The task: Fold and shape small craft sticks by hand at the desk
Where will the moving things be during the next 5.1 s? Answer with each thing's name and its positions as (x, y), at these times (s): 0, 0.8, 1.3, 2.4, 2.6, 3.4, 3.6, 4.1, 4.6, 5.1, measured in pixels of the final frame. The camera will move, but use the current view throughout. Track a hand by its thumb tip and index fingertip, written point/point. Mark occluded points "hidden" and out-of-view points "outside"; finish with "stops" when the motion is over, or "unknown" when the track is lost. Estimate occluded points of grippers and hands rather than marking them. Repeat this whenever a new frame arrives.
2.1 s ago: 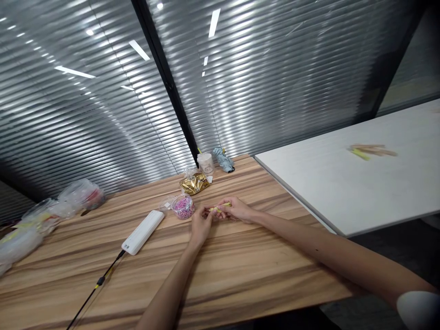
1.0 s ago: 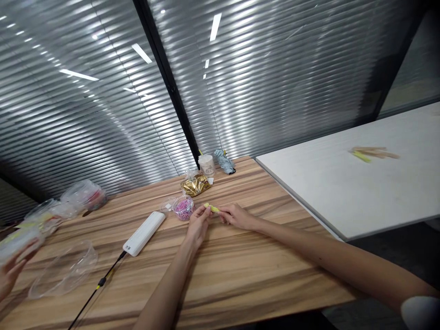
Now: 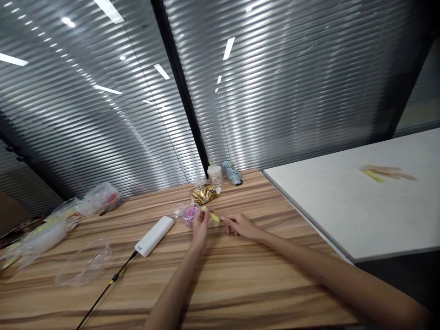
yellow craft stick bundle: (212, 215) (111, 240) hidden (104, 259) stops
yellow craft stick bundle: (375, 176) (375, 176) (375, 176) (375, 176) (375, 176) (375, 176) (372, 169) (361, 175) (228, 224) (229, 229)
beige craft stick bundle: (392, 172) (392, 172) (392, 172) (392, 172) (392, 172) (392, 172) (379, 166) (368, 174) (226, 219) (221, 219)
left hand: (210, 211)/(211, 213) (117, 246)/(125, 238) unknown
right hand: (223, 218)/(224, 231) (223, 224)/(220, 224) (223, 224)/(219, 225) (222, 221)/(218, 223) (225, 216)/(220, 218) (375, 179)/(383, 166) (375, 174)/(380, 162) (368, 179)/(364, 175) (234, 221)/(228, 214) (229, 216)/(225, 209)

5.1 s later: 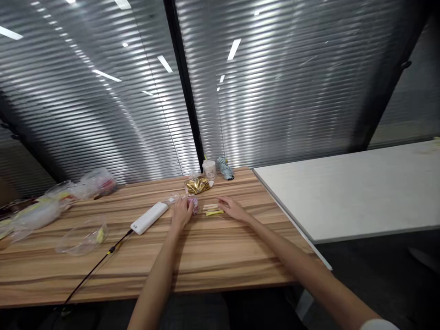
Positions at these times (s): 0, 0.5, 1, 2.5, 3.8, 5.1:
yellow craft stick bundle: (214, 213) (214, 213) (214, 213) (212, 215) (215, 206) (220, 199)
beige craft stick bundle: (211, 207) (217, 207) (219, 194) (213, 197) stops
left hand: (191, 202)/(191, 205) (213, 207)/(216, 200) (216, 213)/(213, 200) (209, 209)/(212, 203) (214, 207)/(214, 205) (222, 220)/(222, 221)
right hand: (218, 205)/(215, 199) (220, 206)/(212, 206) (226, 198)/(225, 198) (219, 216)/(218, 218) (219, 211)/(215, 207) (223, 202)/(220, 203)

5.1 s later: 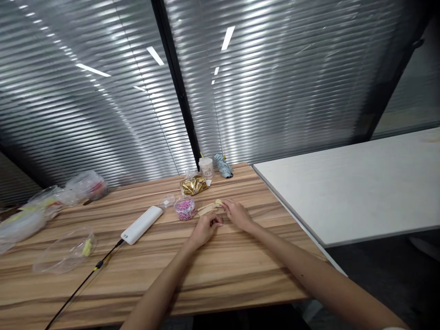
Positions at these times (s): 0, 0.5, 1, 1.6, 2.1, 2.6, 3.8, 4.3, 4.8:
yellow craft stick bundle: (219, 203) (218, 203) (219, 202) (219, 207) (215, 211) (213, 209) (212, 208) (216, 204) (216, 205)
left hand: (221, 223)/(222, 225) (221, 223)/(223, 226) (215, 213)/(215, 215) (215, 211)/(214, 214) (212, 211)/(212, 212) (214, 213)/(216, 212) (203, 210)/(208, 209) (217, 224)/(218, 225) (214, 223)/(221, 225)
right hand: (222, 204)/(218, 204) (221, 206)/(217, 207) (221, 202)/(218, 205) (218, 205)/(215, 209) (213, 211)/(211, 214) (213, 210)/(211, 215) (215, 208)/(213, 215) (218, 205)/(217, 211) (217, 205)/(218, 212)

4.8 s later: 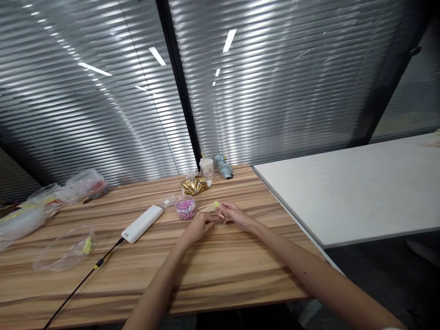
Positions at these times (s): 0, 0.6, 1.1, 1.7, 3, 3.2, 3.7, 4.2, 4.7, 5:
yellow craft stick bundle: (217, 205) (219, 205) (214, 214) (213, 216) (221, 200) (216, 207) (213, 208) (214, 206) (217, 204) (221, 200)
left hand: (215, 223)/(222, 224) (215, 219)/(215, 213) (215, 218)/(214, 210) (215, 219)/(214, 217) (213, 206)/(215, 212) (210, 211)/(208, 215) (207, 210)/(209, 214) (208, 207)/(214, 211) (212, 207)/(219, 209) (212, 208)/(213, 204)
right hand: (218, 205)/(219, 212) (220, 206)/(220, 213) (216, 214)/(216, 222) (216, 218)/(211, 219) (225, 200)/(222, 203) (219, 210)/(215, 210) (220, 215)/(218, 215) (220, 215)/(216, 212) (223, 208)/(218, 204) (225, 202)/(222, 198)

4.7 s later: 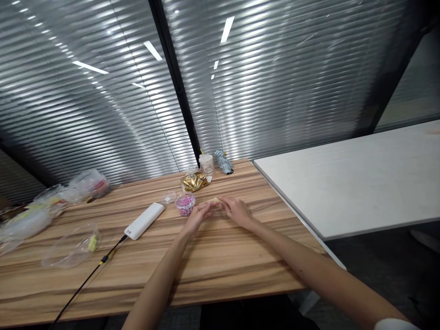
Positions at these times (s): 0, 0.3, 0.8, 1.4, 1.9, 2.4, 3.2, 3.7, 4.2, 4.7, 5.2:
yellow craft stick bundle: (216, 201) (220, 196) (215, 205) (215, 205) (174, 190) (63, 239) (80, 251) stops
left hand: (212, 204)/(218, 205) (211, 204)/(212, 200) (216, 210)/(215, 206) (208, 203)/(207, 205) (175, 197)/(169, 194) (64, 243)/(57, 244) (212, 208)/(214, 204) (213, 208)/(216, 205) (218, 204)/(221, 203) (225, 209)/(228, 207) (214, 201)/(213, 198)
right hand: (223, 203)/(217, 200) (225, 198)/(221, 194) (218, 211)/(215, 206) (217, 211)/(214, 200) (219, 209)/(214, 200) (219, 210)/(214, 202) (223, 206)/(219, 203) (224, 206)/(219, 199) (218, 206)/(215, 199) (219, 202)/(218, 200) (222, 197)/(222, 199)

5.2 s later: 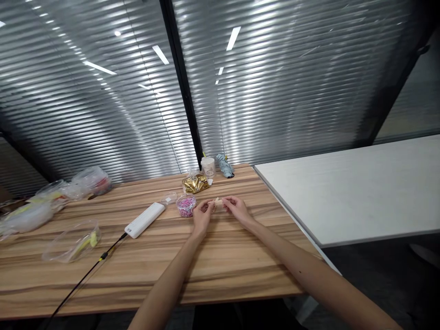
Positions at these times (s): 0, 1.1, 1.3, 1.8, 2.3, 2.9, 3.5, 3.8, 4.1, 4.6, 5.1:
left hand: (215, 203)/(214, 200) (224, 209)/(220, 211) (223, 209)/(218, 207) (219, 207)/(216, 202) (221, 208)/(220, 202) (222, 209)/(220, 202) (214, 202)/(215, 202) (213, 202)/(214, 202) (212, 200)/(213, 201) (213, 202)/(213, 201) (215, 204)/(215, 204)
right hand: (223, 199)/(223, 201) (223, 201)/(221, 198) (223, 200)/(222, 197) (225, 198)/(228, 199) (220, 204)/(222, 203) (220, 205)/(219, 203) (218, 207)/(217, 207) stops

